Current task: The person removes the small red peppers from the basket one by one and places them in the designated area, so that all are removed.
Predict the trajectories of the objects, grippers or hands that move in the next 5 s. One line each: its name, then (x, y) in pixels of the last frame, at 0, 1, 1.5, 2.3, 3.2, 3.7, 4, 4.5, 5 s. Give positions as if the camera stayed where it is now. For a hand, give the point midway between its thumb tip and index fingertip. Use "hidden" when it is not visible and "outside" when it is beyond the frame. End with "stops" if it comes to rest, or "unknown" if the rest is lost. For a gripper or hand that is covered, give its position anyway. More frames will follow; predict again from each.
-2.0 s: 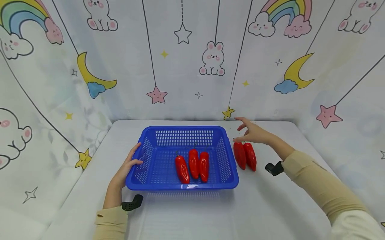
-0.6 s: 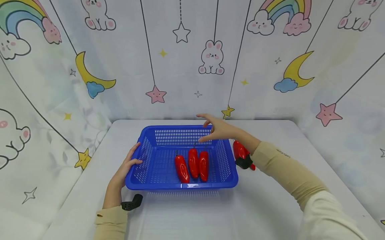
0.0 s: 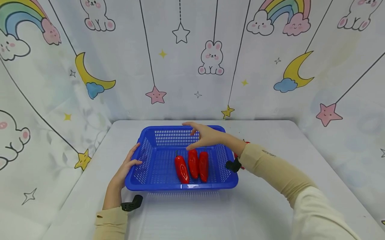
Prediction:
red pepper: (182, 169) (182, 169) (182, 169) (183, 170) (182, 168) (182, 160) (183, 154) (190, 144) (199, 138)
right hand: (185, 136) (174, 152) (172, 159) (175, 170) (172, 166) (173, 157) (175, 150) (183, 141) (192, 134)

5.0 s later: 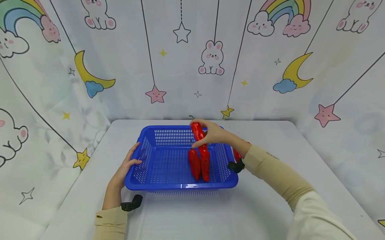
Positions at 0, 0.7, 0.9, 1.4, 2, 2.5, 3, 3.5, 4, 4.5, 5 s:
red pepper: (200, 138) (213, 138) (216, 138) (229, 139) (243, 140) (251, 142) (259, 146) (261, 148) (262, 151) (258, 154) (258, 155)
right hand: (192, 134) (207, 132) (210, 132) (223, 133) (238, 132) (246, 135) (253, 140) (256, 142) (256, 144) (253, 146) (252, 147)

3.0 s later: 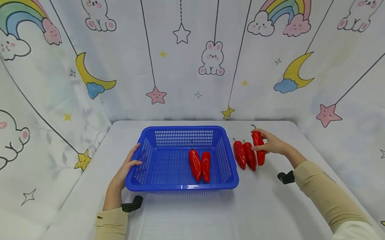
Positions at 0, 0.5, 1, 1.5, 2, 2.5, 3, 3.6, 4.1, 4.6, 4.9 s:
red pepper: (259, 147) (261, 149) (262, 152) (258, 154) stops
right hand: (254, 141) (257, 142) (257, 145) (254, 147) (253, 147) (259, 143) (261, 130) (251, 124) (238, 122) (225, 125) (218, 128)

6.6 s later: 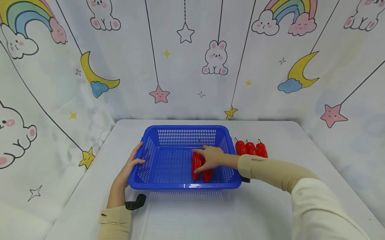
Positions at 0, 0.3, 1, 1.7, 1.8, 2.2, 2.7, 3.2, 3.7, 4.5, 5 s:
red pepper: (197, 165) (197, 165) (200, 165) (200, 160) (201, 159) (207, 150) (215, 141) (227, 135) (240, 133) (265, 133) (271, 136)
right hand: (195, 161) (195, 162) (196, 162) (194, 156) (195, 155) (200, 146) (210, 137) (223, 129) (236, 127) (263, 127) (269, 130)

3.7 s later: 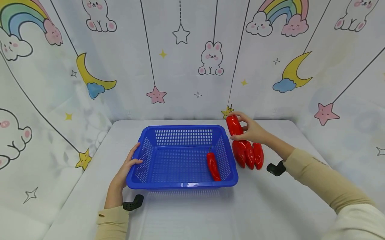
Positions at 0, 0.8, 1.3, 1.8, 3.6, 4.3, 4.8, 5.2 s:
red pepper: (236, 132) (260, 132) (267, 135) (271, 141) (262, 154) stops
right hand: (233, 126) (258, 126) (265, 129) (268, 136) (261, 148) (264, 150) (264, 150) (266, 146)

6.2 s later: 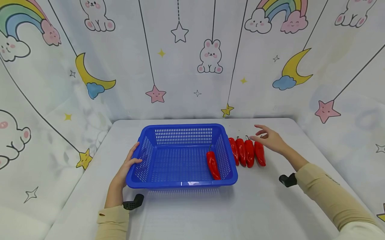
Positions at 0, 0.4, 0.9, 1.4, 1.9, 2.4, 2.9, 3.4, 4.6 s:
red pepper: (213, 165) (213, 165) (213, 165) (213, 165) (213, 165) (213, 165) (213, 166) (211, 166) (211, 150)
right hand: (255, 132) (245, 130) (230, 133) (217, 138) (208, 147) (206, 156) (206, 162) (204, 169) (204, 146)

